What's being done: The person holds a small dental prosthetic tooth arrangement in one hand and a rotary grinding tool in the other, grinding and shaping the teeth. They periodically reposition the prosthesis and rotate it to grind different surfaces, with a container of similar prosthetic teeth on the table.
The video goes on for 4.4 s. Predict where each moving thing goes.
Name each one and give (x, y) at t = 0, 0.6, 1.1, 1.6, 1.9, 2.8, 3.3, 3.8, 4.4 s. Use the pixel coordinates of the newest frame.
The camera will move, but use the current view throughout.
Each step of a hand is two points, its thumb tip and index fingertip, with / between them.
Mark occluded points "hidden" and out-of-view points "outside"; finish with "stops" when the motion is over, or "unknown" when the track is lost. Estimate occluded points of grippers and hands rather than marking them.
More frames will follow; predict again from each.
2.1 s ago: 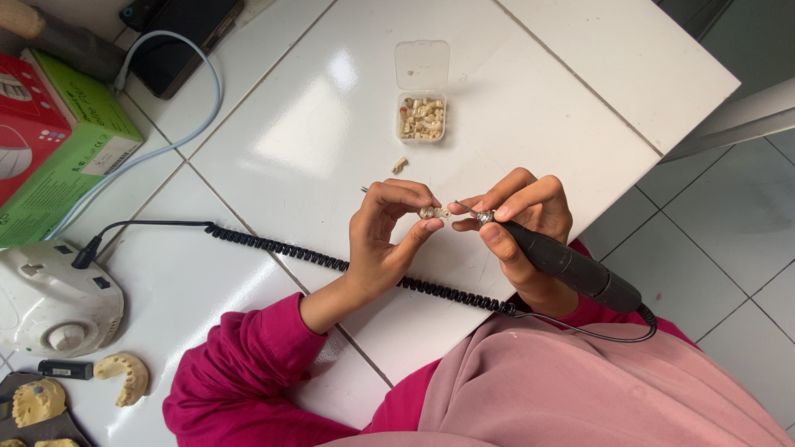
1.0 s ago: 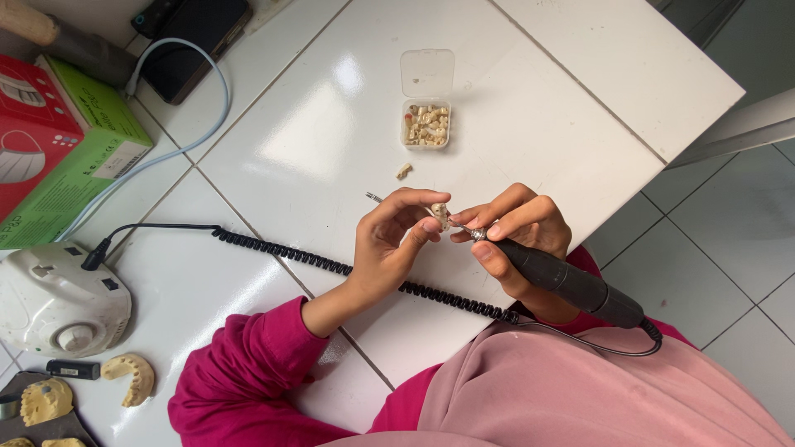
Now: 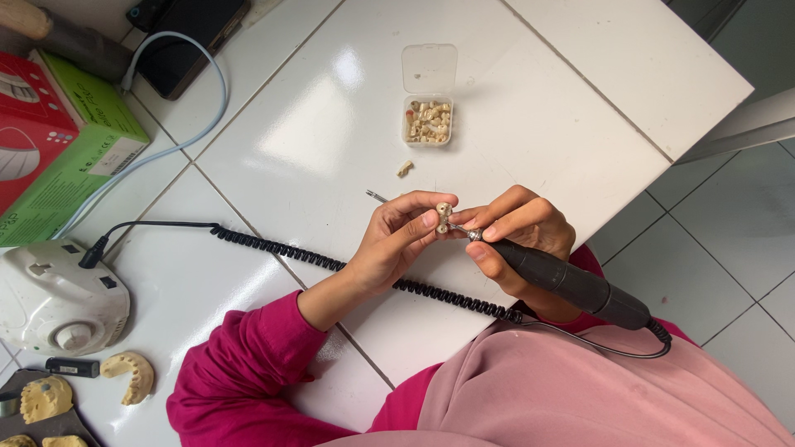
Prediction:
right hand: (472, 241)/(492, 230) (471, 243)/(491, 231) (470, 244)/(490, 233) (469, 243)/(489, 233) (477, 242)/(496, 231) (486, 237)/(510, 224) (480, 238)/(501, 227) (477, 237)/(497, 225) (475, 239)/(494, 227)

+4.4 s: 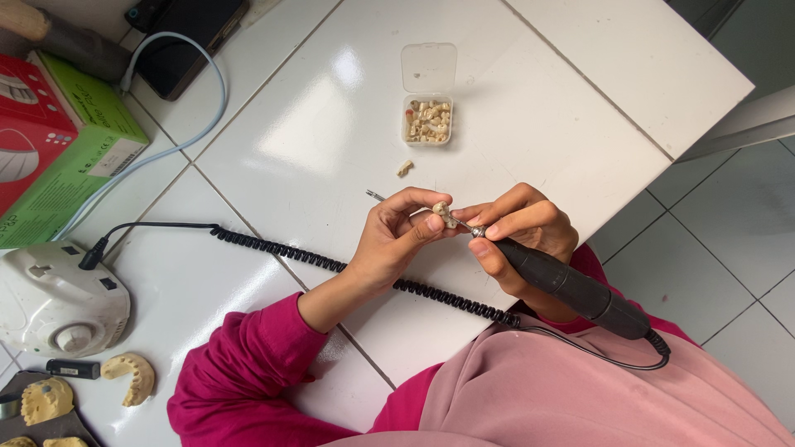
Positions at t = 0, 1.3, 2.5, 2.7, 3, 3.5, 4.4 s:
black rotary grinding handpiece with coiled cord: (563, 281) (563, 281) (564, 281) (566, 280) (566, 280) (565, 281) (553, 294)
left hand: (437, 220)/(447, 202) (438, 219)/(447, 202) (437, 226)/(445, 208) (439, 227)/(441, 209) (439, 228)/(441, 209) (437, 221)/(447, 202) (435, 211)/(469, 200)
right hand: (475, 238)/(495, 226) (475, 240)/(496, 228) (485, 240)/(507, 227) (486, 243)/(508, 228) (487, 239)/(510, 227) (485, 244)/(509, 228) (471, 265)/(496, 250)

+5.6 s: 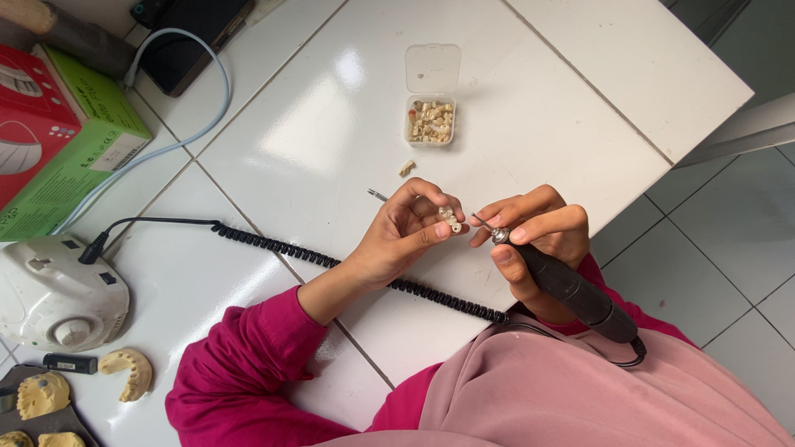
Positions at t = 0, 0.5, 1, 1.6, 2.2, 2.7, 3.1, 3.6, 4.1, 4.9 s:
small dental prosthesis with ivory teeth: (450, 220) (448, 207) (439, 195) (436, 189) (435, 191) (432, 190) (431, 190) (438, 200) stops
black rotary grinding handpiece with coiled cord: (565, 284) (559, 275) (549, 260) (556, 240) (553, 247) (552, 250) (551, 250) (545, 255) (529, 257) (528, 257)
left hand: (445, 228)/(443, 205) (444, 219)/(429, 202) (437, 211)/(422, 196) (436, 203)/(421, 185) (434, 209)/(419, 195) (431, 207)/(421, 202) (428, 204)/(420, 201) (428, 208)/(419, 193) (428, 209)/(418, 197) (429, 210)/(420, 188)
right hand: (495, 244)/(523, 226) (487, 227)/(511, 213) (476, 209)/(500, 193) (490, 187)/(508, 171) (485, 193)/(505, 176) (487, 197)/(507, 178) (484, 199)/(505, 179) (485, 201)/(465, 197) (449, 214)/(450, 189) (452, 205)/(451, 186)

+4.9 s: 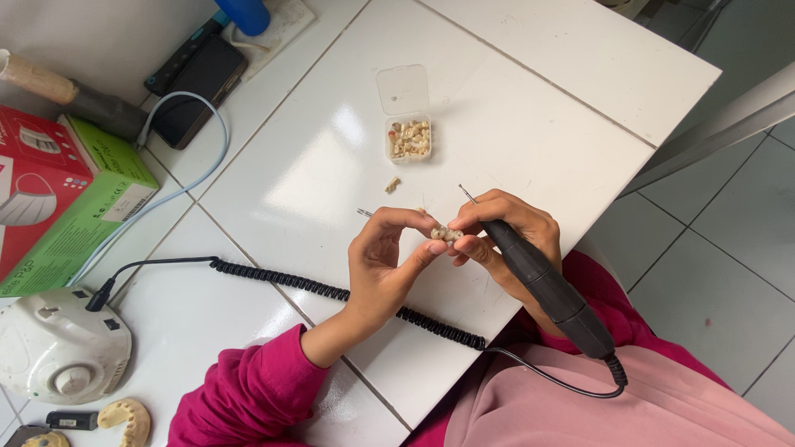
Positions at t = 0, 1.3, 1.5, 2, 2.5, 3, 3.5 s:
left hand: (439, 247)/(427, 225) (446, 255)/(428, 235) (449, 258)/(429, 236) (444, 257)/(424, 240) (444, 258)/(421, 246) (446, 262)/(424, 249) (444, 258)/(419, 235)

